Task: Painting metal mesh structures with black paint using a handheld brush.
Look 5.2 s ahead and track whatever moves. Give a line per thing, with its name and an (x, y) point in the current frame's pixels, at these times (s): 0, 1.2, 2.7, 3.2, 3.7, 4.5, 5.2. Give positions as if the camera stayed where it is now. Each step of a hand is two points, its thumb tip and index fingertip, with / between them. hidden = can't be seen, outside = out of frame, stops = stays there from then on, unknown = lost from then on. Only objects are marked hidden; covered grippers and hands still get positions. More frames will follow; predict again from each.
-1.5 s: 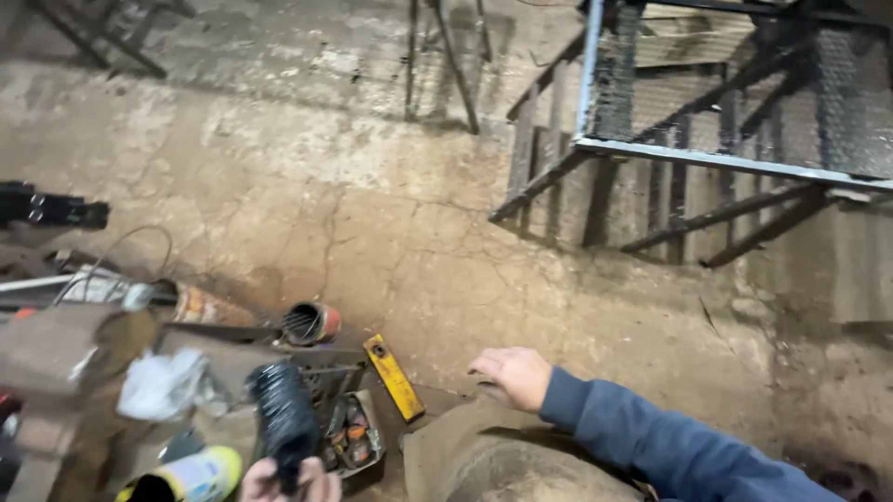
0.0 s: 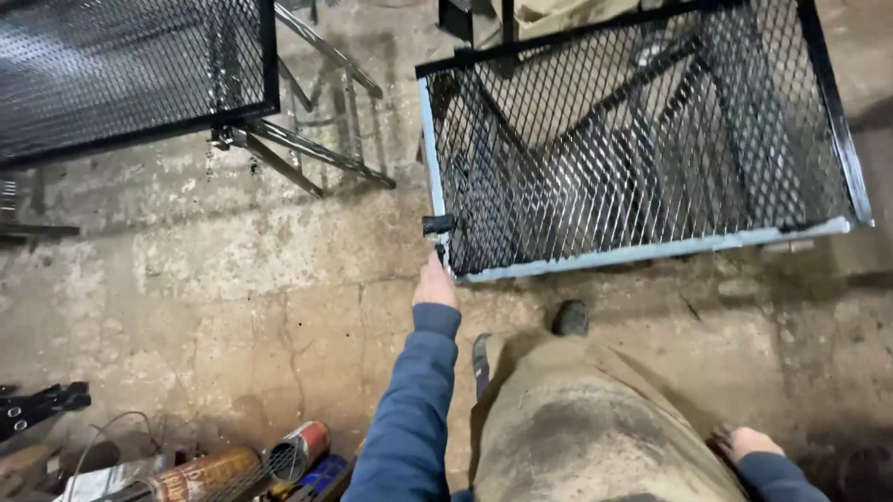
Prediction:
small black paint roller: (440, 240) (441, 242) (425, 98) (433, 198) (438, 317) (423, 302) (429, 286)
left hand: (445, 274)/(436, 257) (451, 277)/(437, 258) (433, 129)/(415, 103) (440, 231)/(428, 210) (445, 350)/(433, 328) (406, 333)/(411, 323) (417, 318)/(424, 305)
right hand: (709, 441)/(719, 435) (687, 388)/(696, 382) (657, 402)/(668, 404) (660, 407)/(668, 402) (699, 429)/(712, 415) (639, 431)/(653, 422) (632, 429)/(642, 421)

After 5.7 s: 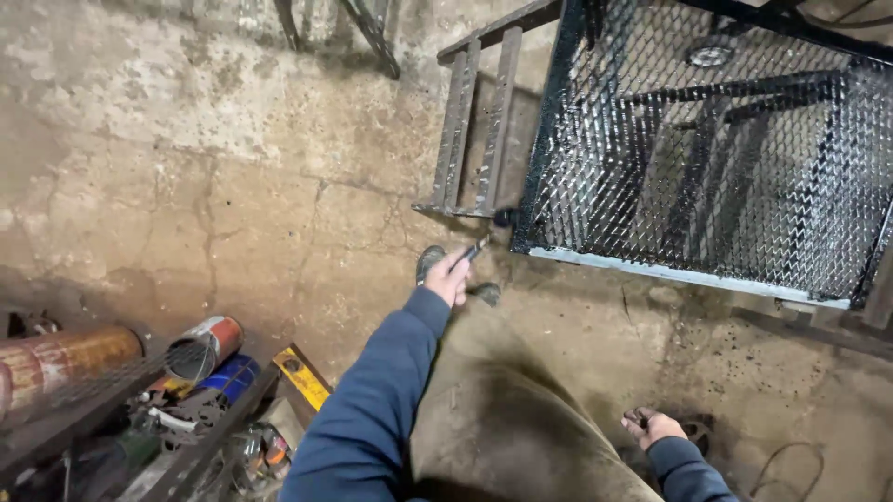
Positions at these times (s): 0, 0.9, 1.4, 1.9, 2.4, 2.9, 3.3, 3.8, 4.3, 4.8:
small black paint roller: (486, 237) (514, 132) (501, 138) (500, 141) outside outside (492, 210) (516, 270) (538, 263) (603, 259)
left hand: (465, 263)/(469, 248) (489, 166)/(493, 153) (478, 161)/(482, 152) (476, 160)/(485, 151) (524, 0)/outside (520, 30)/(522, 21) (465, 235)/(467, 223) (475, 285)/(493, 269) (503, 266)/(522, 257) (570, 260)/(588, 247)
right hand: (623, 424)/(628, 417) (605, 424)/(608, 422) (597, 426)/(622, 438) (597, 421)/(602, 419) (593, 438)/(597, 435) (579, 433)/(583, 438) (550, 453)/(554, 454) (508, 494)/(510, 494) (430, 472)/(436, 474) (412, 469)/(416, 472)

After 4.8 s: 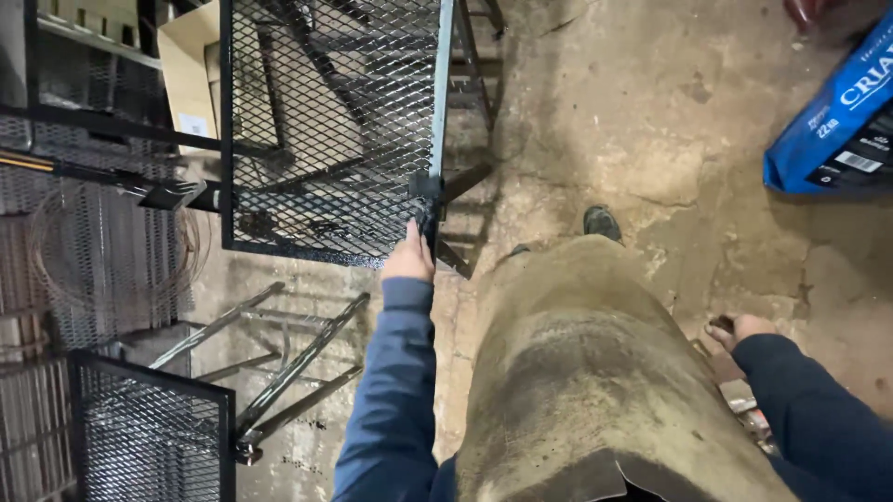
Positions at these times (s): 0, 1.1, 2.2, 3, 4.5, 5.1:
small black paint roller: (421, 205) (422, 226) (421, 28) outside outside outside
left hand: (424, 238)/(412, 221) (419, 265)/(409, 247) (425, 68)/(412, 41) (436, 42)/(426, 16) outside outside
right hand: (707, 328)/(717, 319) (687, 325)/(695, 320) (735, 236)/(740, 236) (719, 213)/(724, 213) (699, 251)/(707, 254) (702, 250)/(710, 250)

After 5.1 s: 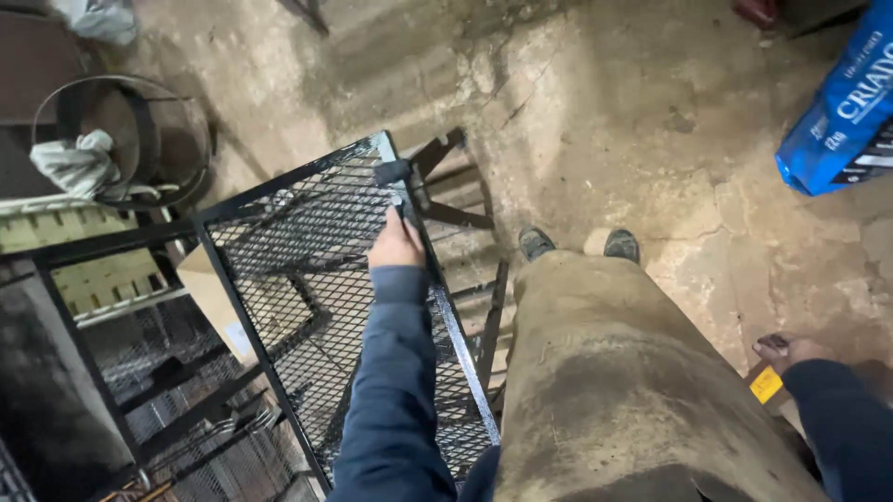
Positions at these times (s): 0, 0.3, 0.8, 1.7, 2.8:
small black paint roller: (395, 191) (389, 171) (451, 377) (474, 229) (493, 206)
left hand: (409, 220)/(393, 205) (399, 205)/(384, 186) (465, 406)/(448, 390) (489, 260)/(479, 255) (516, 237)/(504, 230)
right hand: (754, 345)/(762, 339) (758, 323)/(764, 315) (789, 249)/(795, 240) (708, 186)/(707, 172) (744, 128)/(768, 108)

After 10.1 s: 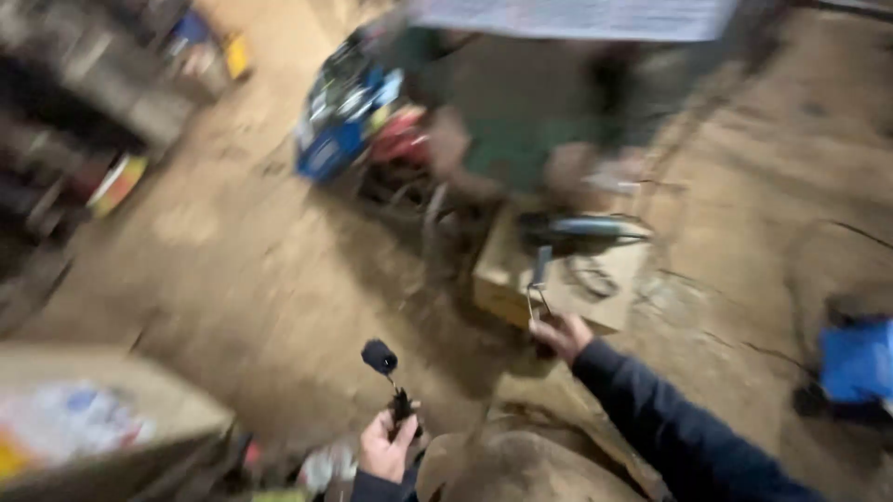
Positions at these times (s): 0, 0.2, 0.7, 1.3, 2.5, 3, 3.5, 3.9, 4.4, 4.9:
small black paint roller: (391, 385) (322, 391) (201, 303) (120, 158) outside outside outside outside outside outside
bent wire S-hook: (537, 310) (422, 266) (256, 186) (143, 79) hidden hidden hidden outside outside outside
left hand: (415, 424)/(416, 411) (353, 412)/(348, 397) (228, 315)/(225, 306) (129, 175)/(136, 171) outside outside outside outside outside outside
right hand: (534, 325)/(534, 324) (420, 269)/(418, 268) (252, 195)/(251, 194) (144, 78)/(148, 62) unknown

